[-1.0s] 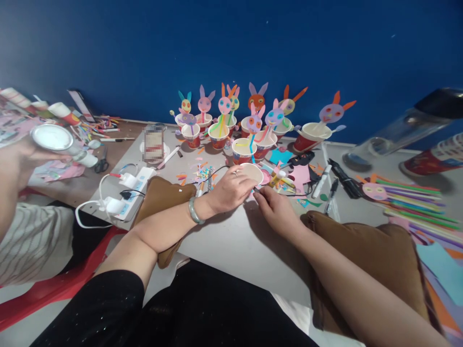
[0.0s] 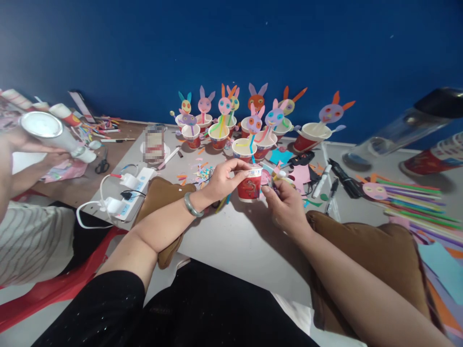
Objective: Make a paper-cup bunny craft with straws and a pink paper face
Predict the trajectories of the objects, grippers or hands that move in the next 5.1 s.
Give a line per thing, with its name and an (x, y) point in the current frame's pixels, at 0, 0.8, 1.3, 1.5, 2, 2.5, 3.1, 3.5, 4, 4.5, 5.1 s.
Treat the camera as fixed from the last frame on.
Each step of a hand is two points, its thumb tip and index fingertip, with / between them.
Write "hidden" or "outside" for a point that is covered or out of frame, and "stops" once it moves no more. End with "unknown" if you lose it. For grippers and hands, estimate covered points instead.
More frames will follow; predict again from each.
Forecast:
red paper cup: (250, 184) (254, 189) (260, 185) (264, 182) (264, 182) (270, 176) (258, 178) (262, 179) (257, 177) (258, 178) (254, 174)
small dark scissors: (271, 184) (272, 188) (278, 184) (281, 184) (281, 185) (287, 189) (273, 200) (288, 194) (289, 192) (283, 195) (259, 192)
left hand: (250, 171)/(250, 170) (253, 171)/(250, 169) (248, 172)/(252, 169) (251, 178)/(259, 172) (250, 180)/(264, 171) (259, 189)/(266, 171) (265, 195)/(255, 165) (260, 190)/(257, 167) (255, 183)/(258, 162) (257, 195)/(260, 166) (256, 188)/(254, 164)
right hand: (262, 184)/(269, 193) (255, 191)/(263, 190) (261, 187)/(268, 187) (262, 185)/(270, 185) (263, 187)/(269, 189) (258, 188)/(278, 187) (255, 199)/(267, 197) (257, 193)/(281, 196) (270, 187)/(278, 191) (258, 191)/(276, 190) (259, 199)/(257, 203)

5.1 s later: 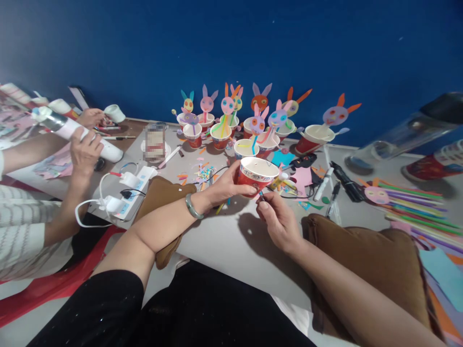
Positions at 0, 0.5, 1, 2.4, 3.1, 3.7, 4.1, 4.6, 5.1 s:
left hand: (258, 190)/(256, 165) (260, 193)/(258, 165) (259, 192)/(259, 165) (252, 190)/(255, 170) (258, 192)/(254, 161) (257, 189)/(247, 180) (257, 188)/(250, 183) stops
right hand: (261, 202)/(258, 205) (262, 197)/(260, 207) (263, 195)/(261, 208) (260, 193)/(260, 207) (264, 191)/(262, 206) (261, 192)/(261, 207) stops

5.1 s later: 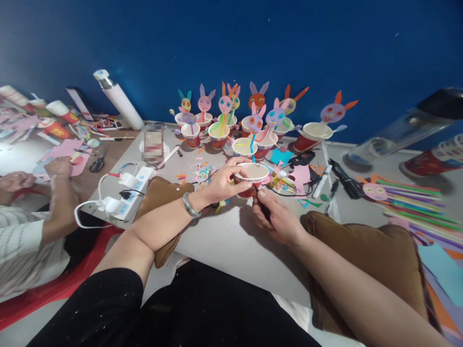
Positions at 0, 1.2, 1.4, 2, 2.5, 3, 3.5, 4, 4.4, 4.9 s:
small dark scissors: (260, 200) (261, 200) (259, 192) (259, 195) (259, 191) (258, 191) (264, 202) (261, 195) (264, 195) (261, 198)
left hand: (251, 184)/(248, 182) (250, 183)/(255, 182) stops

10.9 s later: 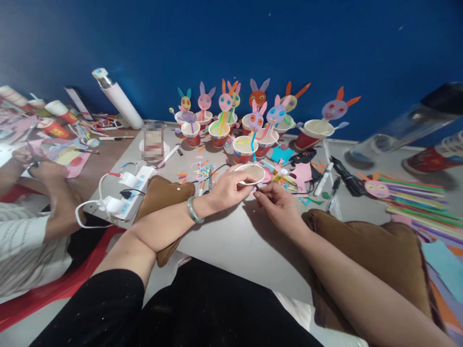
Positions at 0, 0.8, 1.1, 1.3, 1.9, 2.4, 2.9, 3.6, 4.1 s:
red paper cup: (250, 177) (251, 178) (247, 174) (246, 179) (249, 188) (251, 189) (249, 190) (255, 183) (260, 173)
small dark scissors: (261, 191) (261, 191) (261, 189) (263, 188) (272, 188) (270, 187) (269, 189) (277, 187) (289, 180)
left hand: (251, 185)/(256, 184) (251, 184)/(255, 185) (250, 179)/(254, 179) (250, 173)/(251, 170) (255, 176)/(255, 177) (255, 177)/(253, 180) (257, 178)/(255, 180) (252, 175)/(252, 173) (252, 173)/(249, 177)
right hand: (253, 191)/(259, 195) (252, 192)/(260, 195) (252, 191)/(259, 195) (256, 188)/(263, 192) (262, 189)/(268, 186) (261, 190)/(267, 186) (261, 191)/(263, 188) (256, 190)/(273, 184) (266, 182)/(281, 174)

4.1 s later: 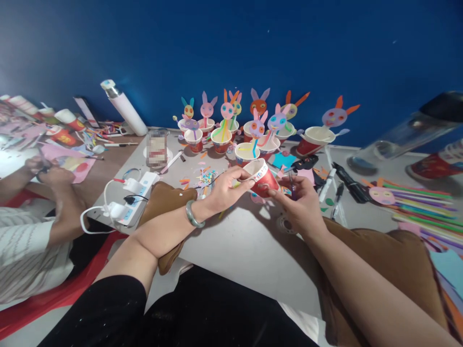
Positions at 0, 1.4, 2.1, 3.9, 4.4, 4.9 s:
red paper cup: (262, 179) (266, 193) (267, 191) (268, 177) stops
small dark scissors: (292, 187) (292, 186) (294, 185) (319, 184) (271, 198) (268, 195)
left hand: (254, 180)/(251, 184) (257, 203)/(265, 200) (258, 199)/(268, 191) (254, 183)/(249, 184) (259, 187)/(252, 188) (262, 190)/(257, 189)
right hand: (268, 189)/(283, 181) (280, 182)/(280, 183) (280, 181)/(281, 183) (300, 187)/(304, 174) (264, 199)/(266, 195) (265, 198)/(264, 196)

